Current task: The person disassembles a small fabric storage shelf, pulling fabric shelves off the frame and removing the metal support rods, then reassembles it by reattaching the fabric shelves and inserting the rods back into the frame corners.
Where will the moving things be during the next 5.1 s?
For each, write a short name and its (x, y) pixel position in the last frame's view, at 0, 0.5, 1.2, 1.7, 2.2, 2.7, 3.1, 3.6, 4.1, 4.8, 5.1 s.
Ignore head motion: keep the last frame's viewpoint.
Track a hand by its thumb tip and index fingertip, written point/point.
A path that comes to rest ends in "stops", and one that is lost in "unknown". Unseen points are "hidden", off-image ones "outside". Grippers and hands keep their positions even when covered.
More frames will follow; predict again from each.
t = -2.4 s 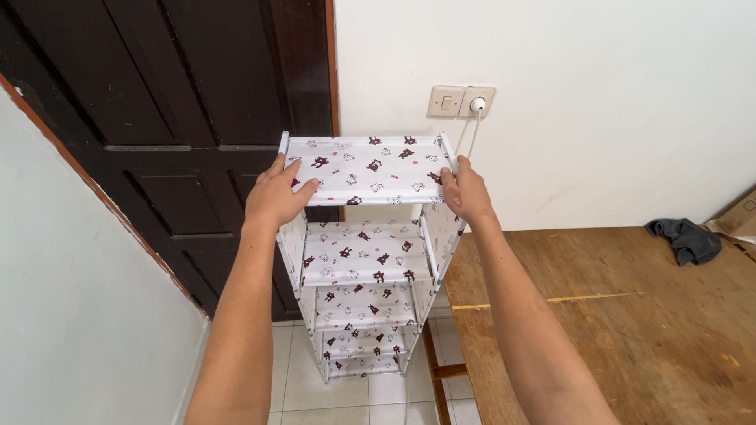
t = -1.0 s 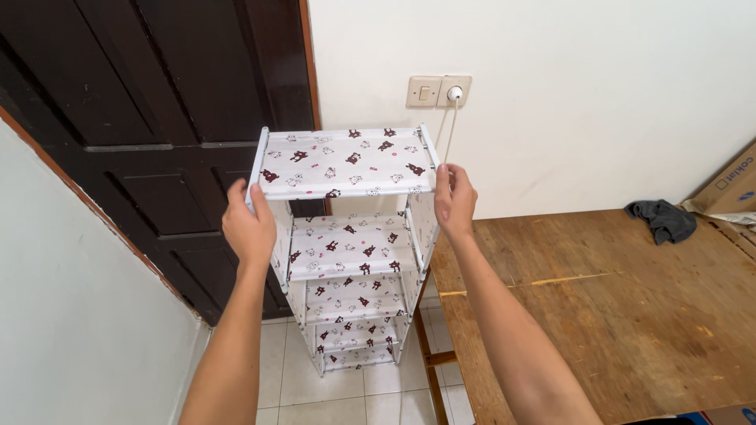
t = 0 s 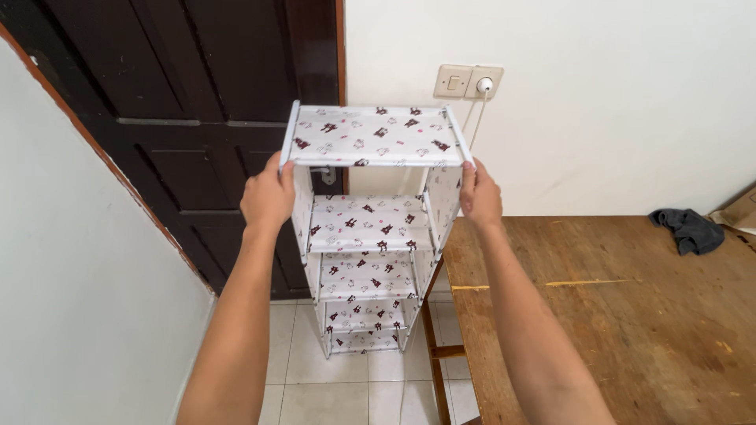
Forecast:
bear-print fabric shelf with white plastic end rails: (376, 136) (377, 128) (381, 134) (364, 144) (360, 143) (363, 145) (362, 145) (349, 146) (362, 146) (353, 151) (351, 150)
left hand: (290, 165)/(284, 153) (296, 155)/(292, 144) (299, 171)/(296, 161) (290, 199)/(279, 203) (295, 210)/(287, 219) (300, 214)/(294, 219) (299, 213)/(293, 219) (286, 203)/(278, 189) (295, 211)/(302, 201) (288, 209)/(297, 203) (286, 209)/(294, 208)
right hand: (468, 163)/(467, 159) (468, 151)/(465, 149) (474, 155)/(489, 146) (298, 197)/(280, 171) (288, 206)/(289, 191) (293, 208)/(283, 198) (286, 211)/(283, 196) (291, 201)/(269, 181) (288, 207)/(282, 194) (276, 204)/(281, 198) (266, 177)/(256, 168)

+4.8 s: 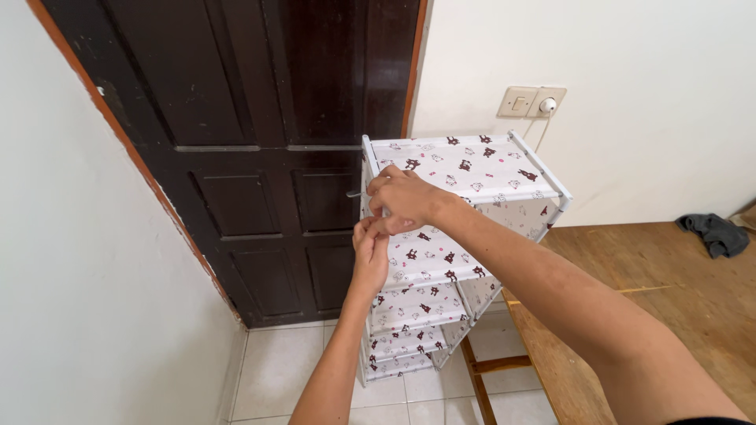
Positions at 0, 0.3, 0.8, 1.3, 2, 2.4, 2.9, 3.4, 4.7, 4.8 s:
bear-print fabric shelf with white plastic end rails: (463, 169) (462, 167) (433, 178) (432, 184) (434, 189) (435, 189) (436, 191) (427, 185) (474, 148) (474, 148)
left hand: (385, 230)/(391, 224) (384, 231)/(390, 229) (322, 177)/(329, 174) (325, 163)/(338, 173) (335, 160)/(345, 158) (334, 154)/(345, 156) (335, 160)/(347, 161) (335, 158)/(346, 173) (376, 179)/(383, 193) (376, 181)/(385, 198)
right hand: (387, 227)/(386, 220) (377, 198)/(359, 189) (346, 141)/(343, 139) (332, 155)/(326, 158) (321, 171)/(333, 164) (319, 174)/(334, 165) (313, 164)/(332, 169) (307, 147)/(327, 147) (389, 222)/(377, 227) (388, 218)/(375, 223)

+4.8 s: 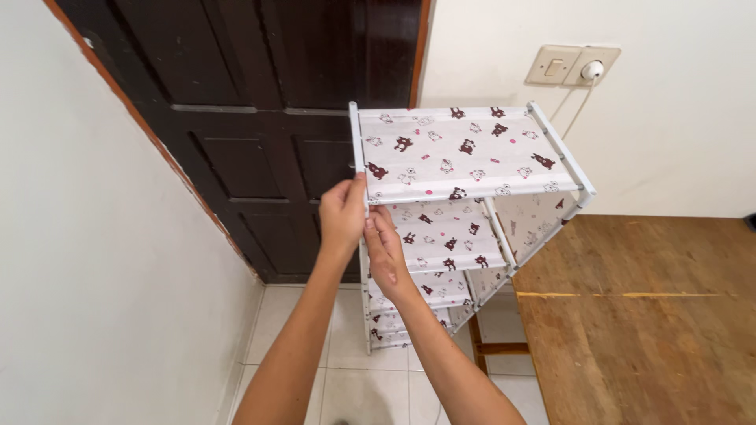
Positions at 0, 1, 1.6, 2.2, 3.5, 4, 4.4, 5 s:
bear-print fabric shelf with white plastic end rails: (464, 152) (447, 160) (459, 182) (477, 177) (458, 182) (456, 181) (456, 189) (457, 194)
left hand: (360, 176)/(371, 194) (357, 180)/(372, 200) (558, 191)/(549, 172) (600, 234)/(578, 218) (573, 277)/(541, 229) (574, 271)/(537, 224) (576, 279)/(543, 236) (583, 261)/(549, 226)
right hand: (366, 220)/(354, 222) (373, 227)/(360, 227) (594, 234)/(588, 224) (565, 233)/(566, 210) (536, 244)/(540, 245) (541, 245)/(548, 244) (539, 253)/(549, 251) (544, 247)/(552, 249)

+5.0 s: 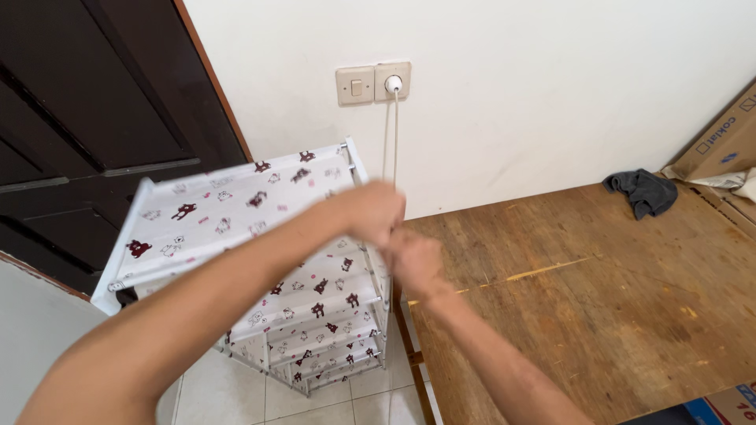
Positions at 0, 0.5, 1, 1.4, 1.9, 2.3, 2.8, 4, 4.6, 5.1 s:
bear-print fabric shelf with white plastic end rails: (242, 215) (248, 226) (258, 225) (251, 242) (238, 241) (238, 229) (321, 139) (721, 273) (707, 273) (726, 281)
left hand: (403, 253)/(369, 224) (415, 257)/(374, 231) (408, 224)/(390, 219) (335, 141)/(328, 161) (340, 145)/(331, 167) (344, 131)/(333, 150) (499, 78)/(471, 85) (649, 228)/(637, 205) (676, 285)/(657, 267) (679, 278)/(659, 260)
right hand: (382, 244)/(390, 245) (391, 252)/(387, 257) (370, 165)/(364, 165) (354, 156)/(335, 161) (337, 172)/(332, 171) (354, 170)/(344, 165) (480, 164)/(460, 160) outside outside outside

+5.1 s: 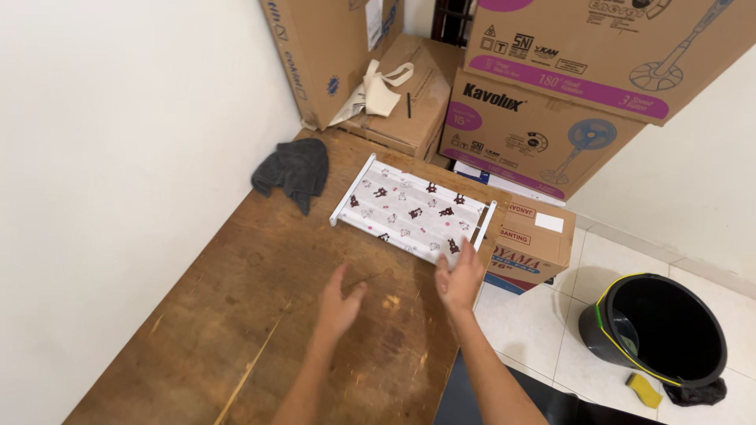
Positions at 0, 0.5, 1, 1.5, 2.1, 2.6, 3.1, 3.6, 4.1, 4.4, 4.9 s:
bear-print fabric side panel: hidden hidden outside outside outside hidden outside (183, 356) (200, 335) (211, 325) (195, 319)
left hand: (361, 287)/(345, 265) (144, 322)/(117, 298) outside outside outside unknown
right hand: (442, 253)/(464, 240) (255, 275)/(271, 228) outside outside outside outside outside (212, 308)/(212, 282) (235, 316)/(230, 279) (244, 330)/(240, 308) (237, 344)/(231, 318)

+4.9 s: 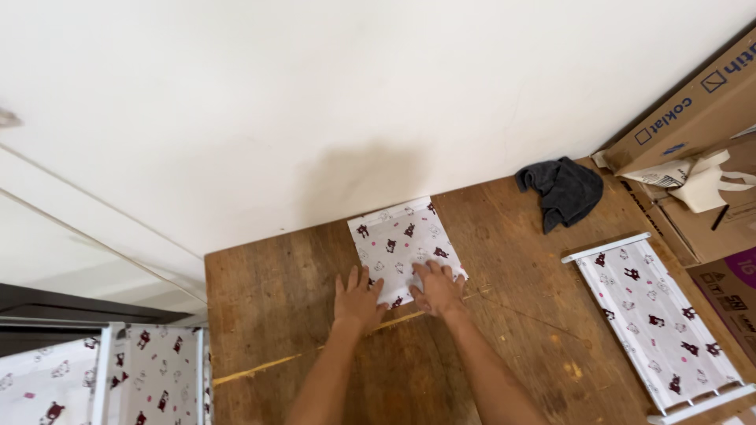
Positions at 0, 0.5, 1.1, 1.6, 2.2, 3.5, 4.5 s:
bear-print fabric side panel: (404, 250) (399, 264) (382, 277) (382, 277) (382, 277) hidden hidden
bear-print fabric side panel: outside outside outside outside outside (436, 269) (422, 263)
left hand: (388, 304)/(381, 278) (342, 279)/(339, 251) outside outside unknown
right hand: (414, 292)/(416, 265) (374, 264)/(377, 242) outside outside unknown

